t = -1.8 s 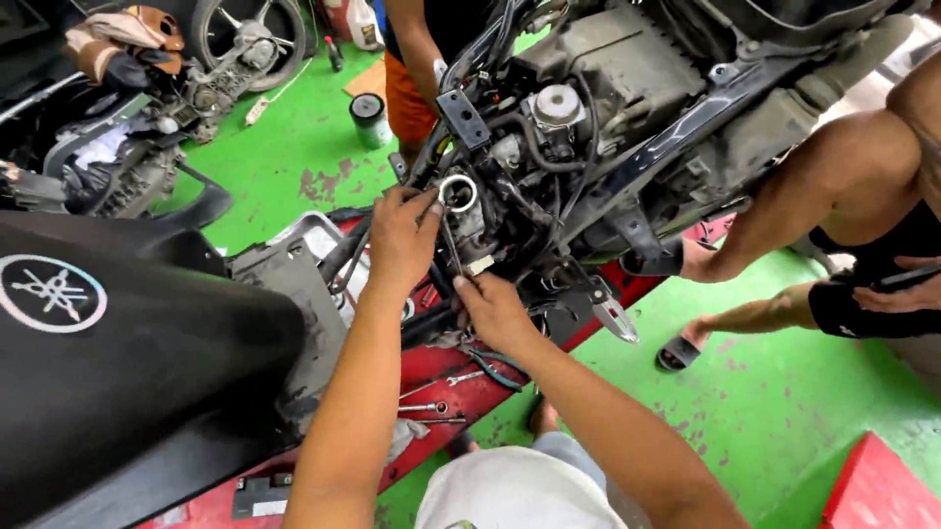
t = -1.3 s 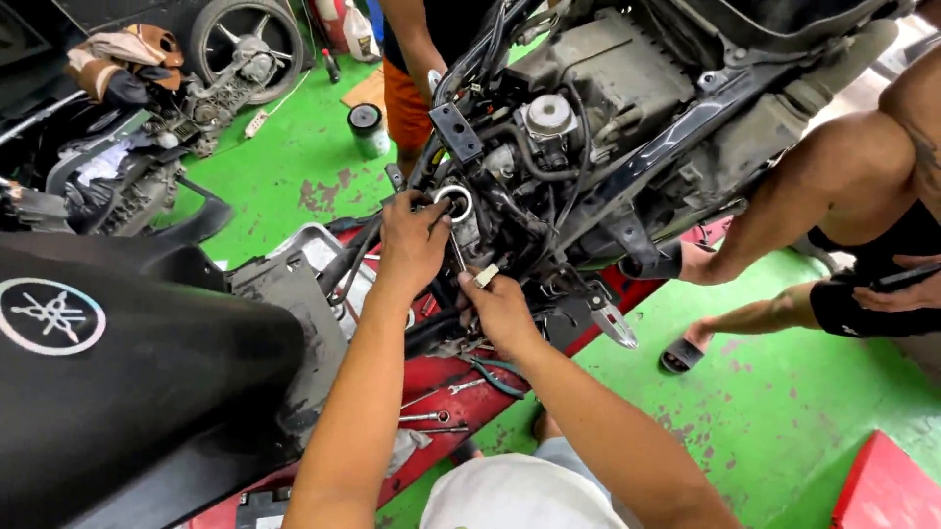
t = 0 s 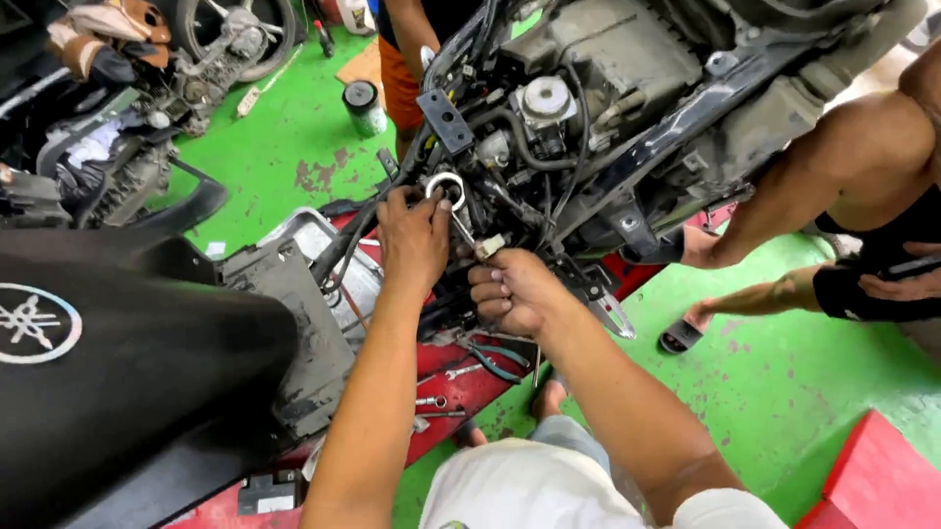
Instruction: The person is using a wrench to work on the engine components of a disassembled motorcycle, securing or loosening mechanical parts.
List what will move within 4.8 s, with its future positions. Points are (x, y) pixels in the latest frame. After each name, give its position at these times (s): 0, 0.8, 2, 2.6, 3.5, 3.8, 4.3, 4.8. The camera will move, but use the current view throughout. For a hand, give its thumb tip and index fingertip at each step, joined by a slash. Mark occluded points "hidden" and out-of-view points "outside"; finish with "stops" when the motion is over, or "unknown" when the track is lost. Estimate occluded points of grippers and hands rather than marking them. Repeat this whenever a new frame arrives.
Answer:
silver offset ring wrench: (469, 240) (466, 257) (454, 246) (462, 249) (471, 266) (501, 331) (586, 345) (507, 317)
right hand: (473, 249)/(483, 257) (462, 264)/(465, 279) (462, 257)/(455, 243) (463, 248)/(457, 239) (485, 291)/(470, 288) (527, 348)/(509, 347) (604, 366)/(588, 364) (525, 340)/(507, 327)

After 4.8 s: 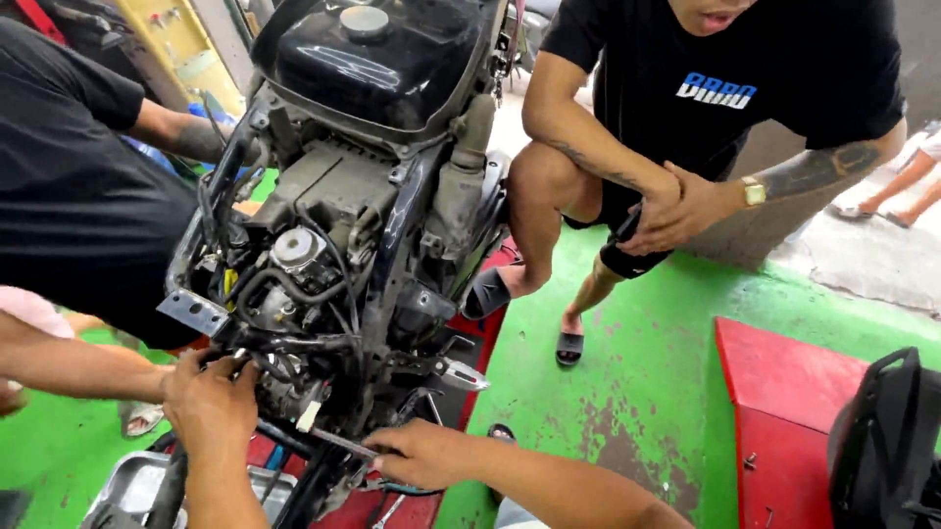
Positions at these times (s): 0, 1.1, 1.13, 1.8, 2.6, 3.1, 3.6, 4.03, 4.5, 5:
silver offset ring wrench: (353, 448) (268, 431) (268, 431) (282, 424) (268, 408) (318, 451) (347, 471) stops
left hand: (250, 364)/(238, 358) (240, 387)/(241, 368) (239, 387)/(241, 369) (231, 388)/(232, 371) (220, 385)/(221, 375) (243, 370)/(232, 366) (240, 368)/(237, 369) stops
right hand: (376, 460)/(361, 457) (261, 459)/(260, 448) (261, 459)/(262, 449) (289, 414)/(281, 440) (284, 407)/(285, 418) (331, 449)/(318, 464) (361, 468)/(350, 477) (356, 464)/(346, 472) stops

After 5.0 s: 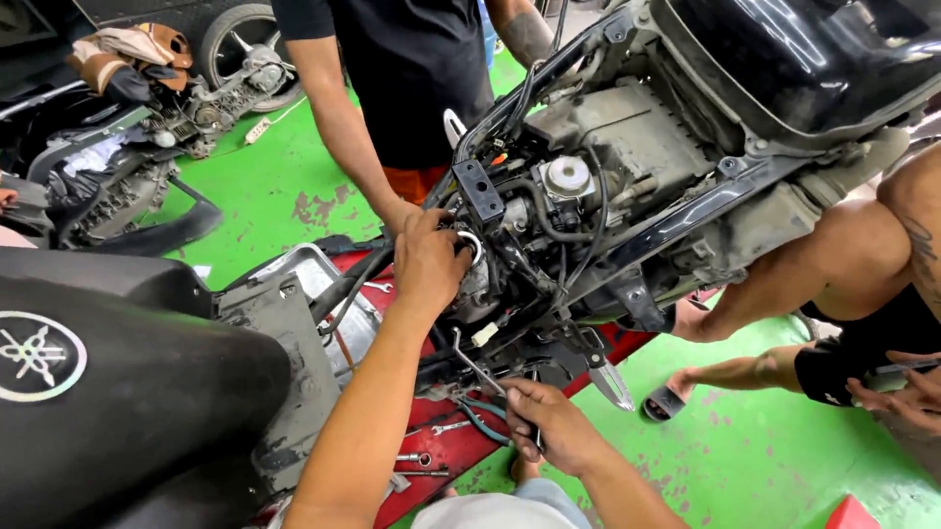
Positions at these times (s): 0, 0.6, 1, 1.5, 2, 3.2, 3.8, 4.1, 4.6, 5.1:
silver offset ring wrench: (493, 382) (494, 377) (493, 374) (492, 363) (466, 306) (483, 299) (492, 296) (485, 301) (486, 307) (478, 306)
left hand: (469, 247)/(460, 246) (469, 246)/(458, 248) (468, 247)/(459, 249) (460, 240)/(461, 237) (426, 256)/(428, 232) (442, 255)/(451, 237) (448, 251)/(457, 231) (440, 254)/(449, 234) (452, 259)/(459, 245) (450, 255)/(459, 239)
right hand: (510, 391)/(490, 386) (510, 387)/(493, 384) (509, 385)/(487, 384) (500, 385)/(483, 372) (472, 332)/(458, 340) (493, 313)/(477, 333) (511, 314)/(503, 313) (505, 330)/(499, 332) (499, 330)/(478, 331) (491, 338)/(478, 339)

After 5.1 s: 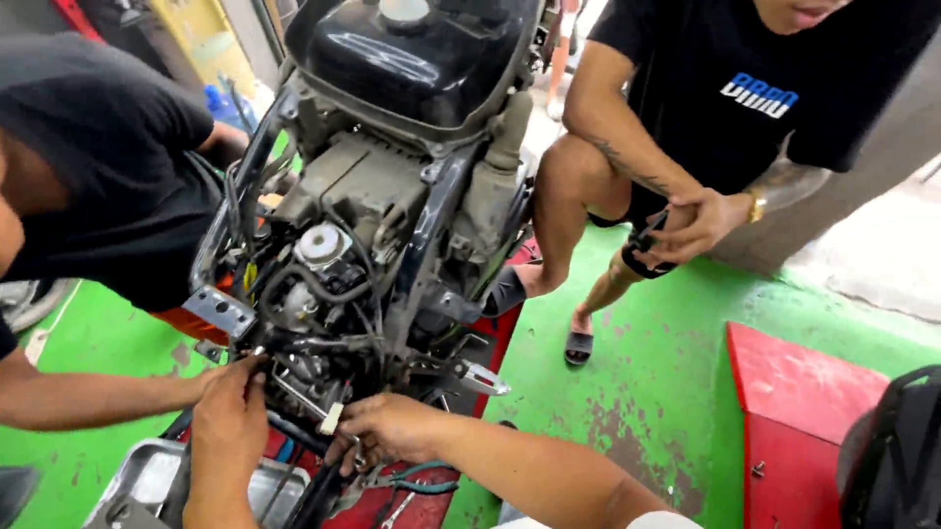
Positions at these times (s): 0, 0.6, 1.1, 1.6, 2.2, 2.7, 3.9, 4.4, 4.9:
silver offset ring wrench: (312, 407) (310, 413) (307, 417) (314, 392) (317, 397) (315, 400) (329, 438) (383, 449) (439, 461)
left hand: (256, 379)/(261, 357) (256, 379)/(262, 359) (255, 377)/(261, 357) (256, 379)/(262, 353) (261, 373)/(265, 358) (247, 382)/(251, 362) (252, 427)/(253, 404) unknown
right hand: (342, 426)/(330, 437) (338, 437)/(336, 457) (329, 444)/(343, 456) (339, 398)/(329, 406) (338, 431)/(333, 428) (325, 434)/(311, 417) (339, 463)/(323, 465) (546, 395)/(525, 390) (467, 460)/(457, 454)

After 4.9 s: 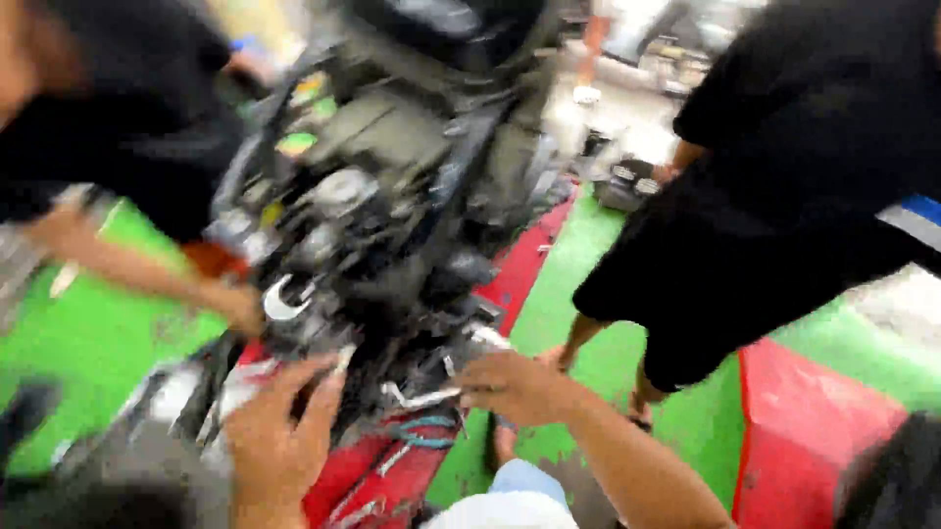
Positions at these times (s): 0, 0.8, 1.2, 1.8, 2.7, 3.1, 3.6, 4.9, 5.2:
silver offset ring wrench: (438, 395) (324, 341) (326, 330) (334, 319) (351, 321) (347, 324) (326, 328) (485, 332) (485, 321)
left hand: (323, 379)/(321, 364) (276, 325)/(276, 299) (282, 321)/(284, 295) (275, 323)/(280, 298) (257, 451)/(265, 427) (259, 461)/(266, 437) (229, 402)/(233, 380) (293, 288)/(285, 284) (294, 287)/(286, 285)
right hand: (465, 397)/(456, 392) (326, 353)/(337, 384) (332, 334)/(331, 345) (350, 333)/(335, 344) (366, 343)/(349, 336) (366, 351)/(348, 341) (328, 342)/(328, 352) (480, 318)/(481, 315) (483, 315)/(485, 321)

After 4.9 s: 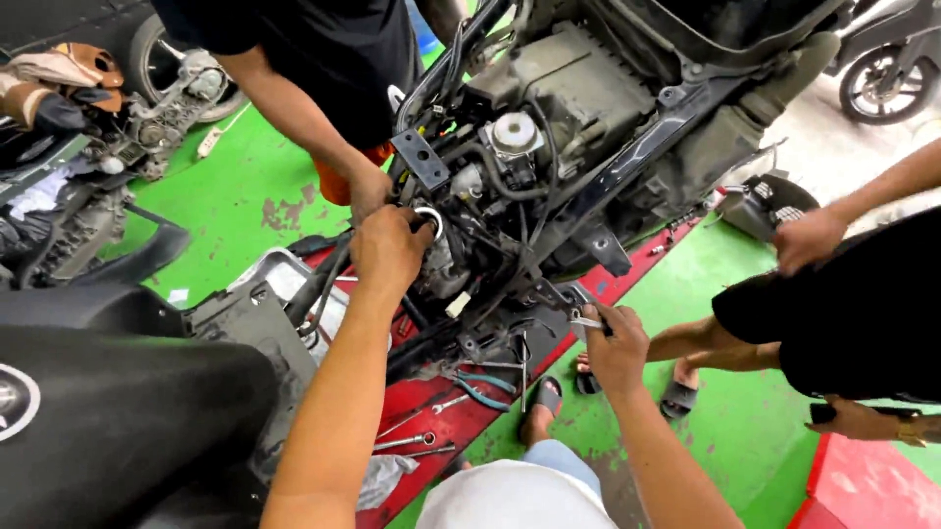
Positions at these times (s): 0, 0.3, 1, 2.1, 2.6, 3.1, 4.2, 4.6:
left hand: (426, 223)/(417, 217) (427, 223)/(418, 218) (427, 222)/(420, 219) (426, 224)/(420, 219) (419, 224)/(408, 230) (401, 265)/(406, 261) (412, 270)/(411, 264) (412, 269)/(413, 264)

